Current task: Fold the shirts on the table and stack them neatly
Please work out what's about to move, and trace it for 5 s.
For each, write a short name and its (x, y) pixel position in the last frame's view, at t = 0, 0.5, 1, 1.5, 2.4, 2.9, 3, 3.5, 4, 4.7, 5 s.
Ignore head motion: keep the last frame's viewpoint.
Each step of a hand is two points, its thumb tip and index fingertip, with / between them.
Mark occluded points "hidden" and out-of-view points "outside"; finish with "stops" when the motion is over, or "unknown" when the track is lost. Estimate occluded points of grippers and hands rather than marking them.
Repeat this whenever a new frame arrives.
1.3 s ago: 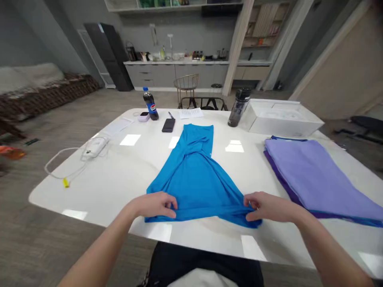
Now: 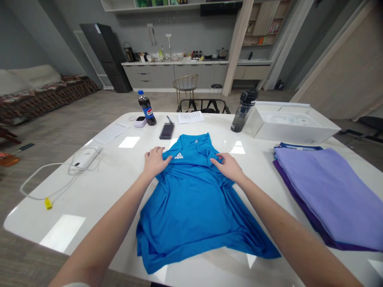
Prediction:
blue T-shirt: (196, 199) (197, 192) (198, 189) (202, 182) (203, 179) (204, 179) (204, 182) (204, 183) (203, 188) (204, 195) (205, 197)
left hand: (167, 156)/(164, 148) (154, 138)/(154, 138) (180, 146)/(180, 144) (194, 140)/(189, 135) (196, 136)/(191, 134) (198, 139)/(195, 133) (197, 145)/(194, 139) (200, 202)/(201, 188) (191, 234)/(189, 232) (157, 251)/(169, 244) (149, 234)/(156, 222)
right hand: (213, 160)/(216, 156) (246, 140)/(247, 139) (221, 143)/(224, 142) (221, 138)/(227, 135) (208, 138)/(211, 135) (209, 136)/(211, 130) (208, 141)/(211, 136) (217, 193)/(215, 190) (245, 235)/(244, 229) (265, 249)/(257, 242) (271, 248)/(261, 240)

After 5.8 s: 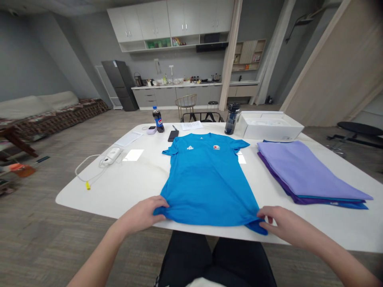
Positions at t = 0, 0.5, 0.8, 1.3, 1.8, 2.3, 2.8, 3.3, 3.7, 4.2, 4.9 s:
blue T-shirt: (206, 177) (203, 174) (202, 170) (205, 169) (206, 173) (206, 174) (206, 172) stops
black smartphone: (173, 136) (173, 136) (173, 136) (173, 136) (173, 136) (173, 136) (173, 136) (173, 136) (165, 135) stops
left hand: (161, 213)/(170, 208) (185, 156)/(187, 154) (196, 146)/(193, 141) (197, 152)/(195, 147) (172, 146)/(170, 148) (166, 145)/(163, 147) (188, 137)/(187, 135) (181, 138)/(181, 139) (172, 139)/(175, 137) (170, 139)/(170, 138) (166, 137)/(165, 139)
right hand: (263, 220)/(257, 220) (215, 169)/(215, 173) (203, 145)/(204, 142) (208, 149)/(211, 145) (231, 143)/(236, 142) (237, 144)/(242, 145) (235, 144)/(241, 142) (235, 144)/(240, 142) (235, 144)/(240, 142) (235, 143)/(240, 141) (245, 139)/(245, 140)

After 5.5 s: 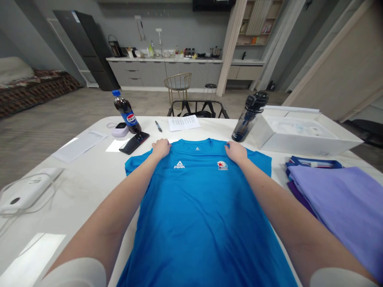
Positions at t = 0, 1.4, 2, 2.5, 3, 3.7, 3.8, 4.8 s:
blue T-shirt: (201, 204) (205, 221) (202, 209) (203, 204) (197, 208) (192, 204) (191, 205) (191, 240)
left hand: (170, 144)/(169, 145) (189, 174)/(193, 167) (237, 156)/(237, 152) (215, 142)/(216, 139) unknown
right hand: (226, 145)/(227, 144) (250, 159)/(247, 154) (263, 160)/(264, 157) (270, 164)/(269, 163) (205, 136)/(202, 138) (219, 134)/(217, 134) (218, 135)/(217, 134) (250, 252)/(254, 250)

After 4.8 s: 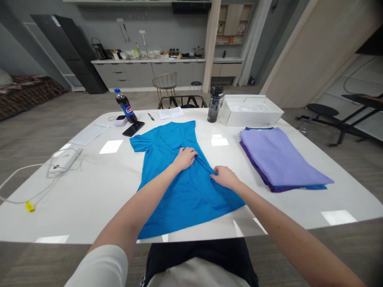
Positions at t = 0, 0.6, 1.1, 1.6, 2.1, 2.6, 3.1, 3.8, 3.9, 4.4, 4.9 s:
blue T-shirt: (178, 175) (176, 177) (174, 178) (172, 178) (172, 181) (172, 178) (172, 178) (170, 181) (170, 180) (172, 178) (178, 174)
left hand: (194, 156)/(198, 156) (197, 161)/(201, 160) (190, 163)/(197, 160) (195, 186)/(207, 181) (194, 168)/(200, 168) (197, 204)/(200, 204) (193, 216)/(201, 215) (183, 225)/(190, 225) (181, 228)/(189, 229) (173, 173)/(176, 167) (176, 132)/(173, 131)
right hand: (212, 175)/(214, 174) (227, 207)/(224, 199) (215, 225)/(200, 213) (221, 225)/(215, 222) (228, 225)/(215, 222) (220, 223)/(213, 218) (218, 227)/(213, 223) (212, 226)/(210, 223) (209, 233)/(210, 227) (200, 181)/(202, 184) (193, 126)/(193, 121)

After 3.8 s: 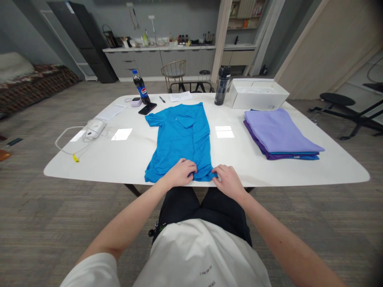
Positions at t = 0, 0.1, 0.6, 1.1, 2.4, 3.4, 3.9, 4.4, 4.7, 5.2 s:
blue T-shirt: (182, 143) (182, 143) (183, 145) (186, 149) (186, 151) (184, 142) (187, 138) (189, 145) (188, 142) (188, 145)
left hand: (191, 174)/(197, 175) (190, 176)/(196, 177) (183, 140)/(186, 136) (185, 111)/(183, 111) (178, 123)/(176, 119) (150, 115)/(148, 117) (186, 91)/(184, 92) (182, 108)/(185, 108) (180, 100)/(181, 100) (189, 121)/(189, 117)
right hand: (214, 176)/(213, 175) (211, 180)/(213, 177) (206, 145)/(207, 148) (201, 107)/(201, 103) (198, 121)/(200, 117) (167, 109)/(167, 109) (185, 96)/(186, 97) (194, 113)/(196, 113) (197, 101)/(198, 103) (194, 112)/(195, 109)

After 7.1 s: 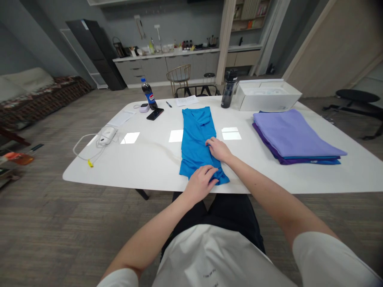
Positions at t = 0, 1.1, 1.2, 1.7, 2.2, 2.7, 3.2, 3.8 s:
left hand: (212, 179)/(216, 171) (194, 175)/(193, 164) (190, 174)/(190, 164) (181, 179)/(185, 178) (175, 181)/(181, 179) (172, 179)/(186, 178) (185, 176)/(191, 178) (198, 165)/(193, 168)
right hand: (210, 147)/(206, 146) (206, 170)/(206, 168) (207, 168)/(206, 165) (209, 172)/(207, 167) (206, 179)/(205, 179) (218, 177)/(208, 178) (219, 174)/(216, 175) (215, 172)/(219, 171)

